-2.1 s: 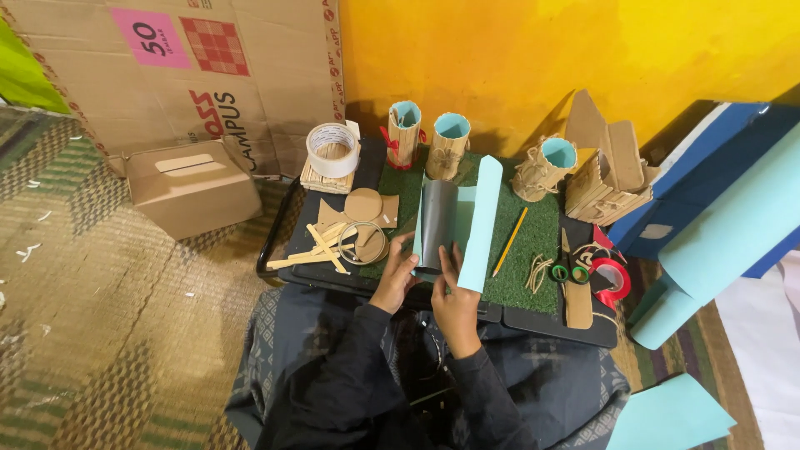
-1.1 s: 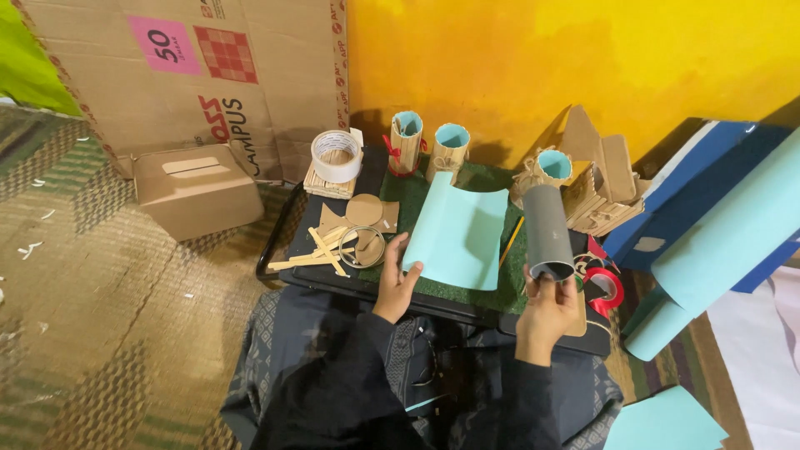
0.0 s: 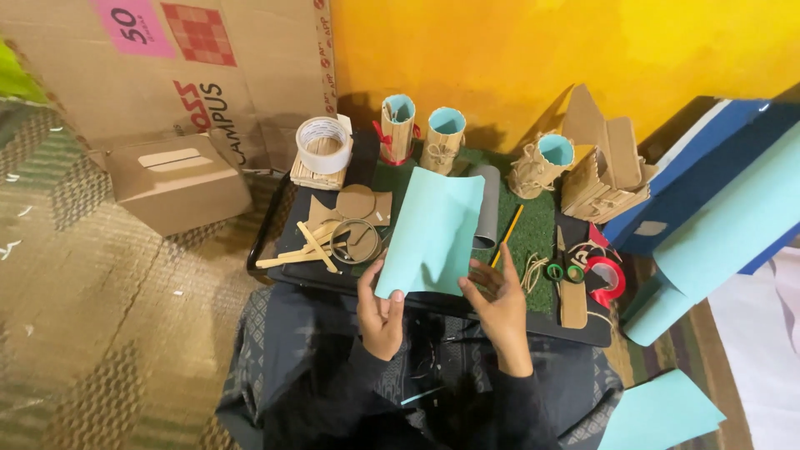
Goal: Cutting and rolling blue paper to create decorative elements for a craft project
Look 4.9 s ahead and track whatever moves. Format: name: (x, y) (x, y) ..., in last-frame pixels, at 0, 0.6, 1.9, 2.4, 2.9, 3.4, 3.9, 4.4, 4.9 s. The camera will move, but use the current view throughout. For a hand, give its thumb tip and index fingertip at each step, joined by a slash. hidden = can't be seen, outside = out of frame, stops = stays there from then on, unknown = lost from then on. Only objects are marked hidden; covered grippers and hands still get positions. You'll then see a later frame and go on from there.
light blue paper sheet: (432, 233) (435, 228) (424, 228) (439, 232) (454, 255) (452, 256) (449, 258) (453, 265) (458, 271)
green and black scissors: (564, 264) (564, 264) (594, 249) (454, 348) (461, 358) (462, 360) (456, 351) (459, 356) (463, 365)
left hand: (400, 289)/(381, 261) (405, 265)/(391, 251) (425, 285)/(395, 253) (425, 297)/(402, 252) (426, 311)/(412, 264) (427, 318)/(408, 270) (424, 319)/(410, 272) (427, 324)/(411, 272) (428, 330)/(414, 278)
right hand: (467, 280)/(504, 246) (491, 280)/(508, 255) (592, 259)/(596, 246) (446, 371)/(449, 337) (451, 374)/(454, 341) (450, 377)/(453, 343) stops

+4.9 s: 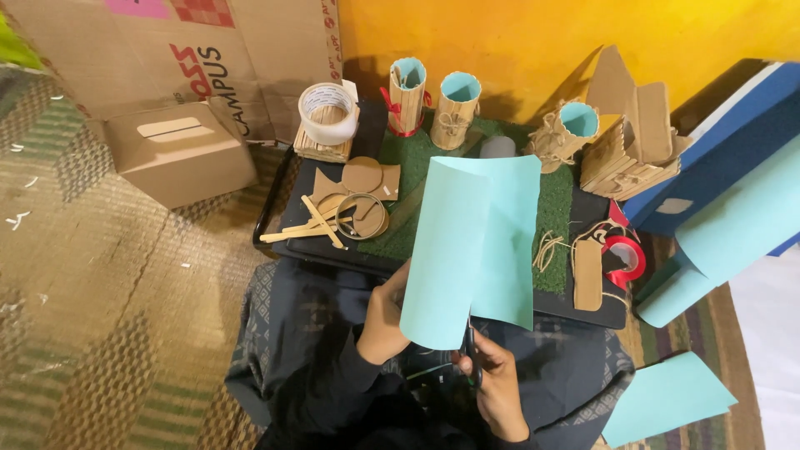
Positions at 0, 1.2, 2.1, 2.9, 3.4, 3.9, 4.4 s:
light blue paper sheet: (470, 247) (477, 260) (485, 272) (493, 281) (497, 285) (499, 291) (501, 295)
green and black scissors: (471, 344) (472, 352) (477, 367) (483, 374) stops
left hand: (437, 308)/(424, 254) (439, 326)/(433, 267) (448, 339)/(442, 272) (454, 354)/(451, 283) (454, 355)/(453, 292) (451, 360)/(451, 296) (450, 360)/(455, 299)
right hand: (457, 360)/(461, 325) (455, 364)/(465, 326) (464, 363)/(469, 335) (474, 361)/(485, 331) (482, 364)/(491, 330) (481, 361)/(481, 375) (482, 366)/(481, 349)

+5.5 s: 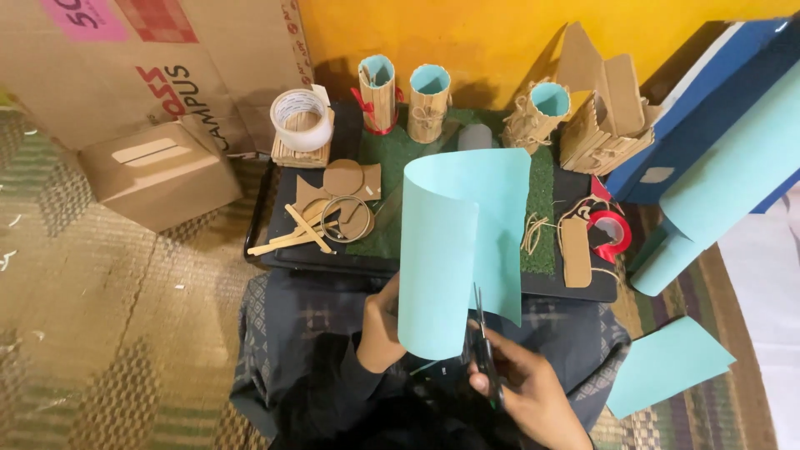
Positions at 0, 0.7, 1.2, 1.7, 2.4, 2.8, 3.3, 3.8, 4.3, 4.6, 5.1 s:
light blue paper sheet: (461, 247) (474, 262) (502, 292) (482, 291) (433, 310) (409, 342) (419, 316) (412, 320) stops
green and black scissors: (484, 344) (484, 322) (498, 335) (488, 328) (484, 345) (479, 353) (472, 359) (463, 351) (458, 344) stops
left hand: (428, 311)/(419, 268) (447, 333)/(444, 306) (459, 351)/(466, 314) (447, 354)/(453, 305) (362, 253)/(383, 223) (430, 281)/(431, 280) (421, 265)/(401, 262) (417, 263)/(401, 261) (415, 269)/(405, 260) (413, 268)/(406, 261) (415, 271)/(411, 263)
right hand: (472, 382)/(473, 336) (478, 341)/(470, 309) (494, 352)/(477, 312) (476, 343)/(471, 318) (479, 374)/(472, 339) (472, 378)/(467, 341) (469, 388)/(461, 363) (458, 380)/(456, 348) (454, 367)/(452, 344) stops

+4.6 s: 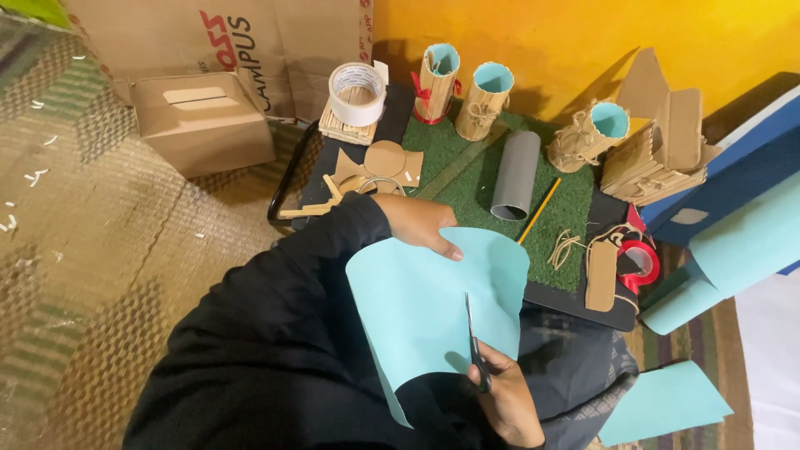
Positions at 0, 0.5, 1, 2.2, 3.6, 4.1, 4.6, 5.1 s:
light blue paper sheet: (436, 310) (439, 311) (443, 316) (430, 333) (446, 339) (440, 340) (444, 330) (439, 328)
green and black scissors: (475, 342) (474, 341) (475, 338) (478, 337) (481, 334) (481, 332) (485, 321) (483, 309)
left hand: (454, 259)/(444, 251) (455, 263)/(449, 253) (457, 268)/(449, 264) (460, 282)/(450, 281) (478, 266)/(466, 270) (477, 270)/(458, 271) (480, 263)/(457, 263) (477, 258)/(458, 259)
right hand: (469, 369)/(466, 345) (469, 365)/(466, 344) (467, 364)/(466, 341) (470, 364)/(470, 338) (471, 362)/(474, 335) (470, 360)/(472, 335) (475, 349)/(476, 326) (474, 331)/(473, 312)

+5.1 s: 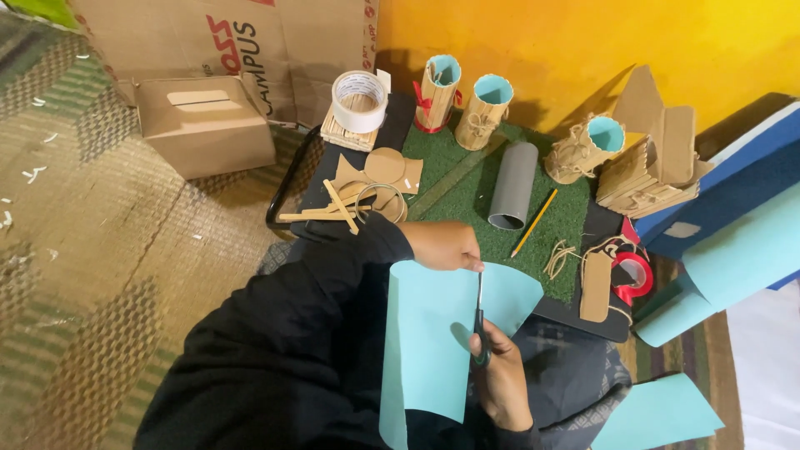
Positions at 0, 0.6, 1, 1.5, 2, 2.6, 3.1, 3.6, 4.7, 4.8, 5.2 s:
light blue paper sheet: (438, 337) (437, 303) (441, 288) (434, 279) (455, 251) (445, 276) (396, 257) (410, 274) (442, 191) stops
green and black scissors: (480, 319) (479, 277) (480, 256) (484, 249) (557, 277) (531, 298) (510, 287) (602, 264) (462, 217) (453, 212) (472, 212)
narrow light blue paper strip: hidden hidden hidden (513, 226) (513, 226) (513, 226) (482, 269) (595, 232) (582, 239) stops
left hand: (476, 268)/(456, 269) (474, 235)/(455, 239) (473, 224)/(454, 229) (465, 213)/(447, 217) (420, 173)/(420, 183) (385, 198)/(385, 190) (325, 211)/(323, 196) (347, 230)/(346, 216) (349, 220)/(343, 213) (351, 223)/(341, 222) (358, 221)/(347, 226)
right hand: (471, 341)/(470, 322) (473, 292)/(467, 279) (477, 272)/(467, 266) (483, 260)/(471, 257) (540, 281)/(558, 263) (498, 313)/(514, 275) (492, 311)/(516, 291) (581, 262)/(609, 262) (459, 238)/(467, 203) (453, 241)/(464, 203) (461, 232)/(479, 202)

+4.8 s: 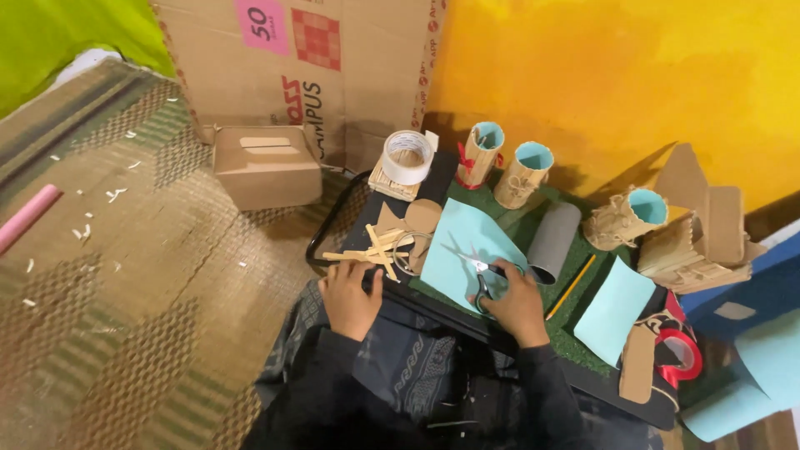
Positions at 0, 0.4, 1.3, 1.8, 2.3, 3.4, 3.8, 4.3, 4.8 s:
light blue paper sheet: (465, 250) (465, 250) (465, 250) (465, 250) (479, 243) (484, 252) stops
green and black scissors: (482, 271) (502, 274) (542, 325) (539, 333) hidden (566, 347) stops
wooden popsicle stick: hidden (349, 262) (465, 260) (481, 274) (506, 263) (468, 290) (467, 292) (466, 291) (470, 298)
left hand: (383, 273)/(373, 271) (390, 271)/(378, 275) (474, 287)/(475, 285) (498, 297)/(492, 294) (489, 292)/(480, 291) (455, 281)/(453, 279) (454, 285)/(455, 279) (455, 284)/(452, 276) (460, 278)/(452, 277)
right hand: (481, 301)/(495, 264) (490, 292)/(509, 264) (559, 349)/(561, 344) (558, 339)/(558, 338) (518, 298)/(520, 288) (487, 314)/(485, 305) (487, 319)/(486, 310) (486, 318)/(487, 308) (494, 321)/(493, 314)

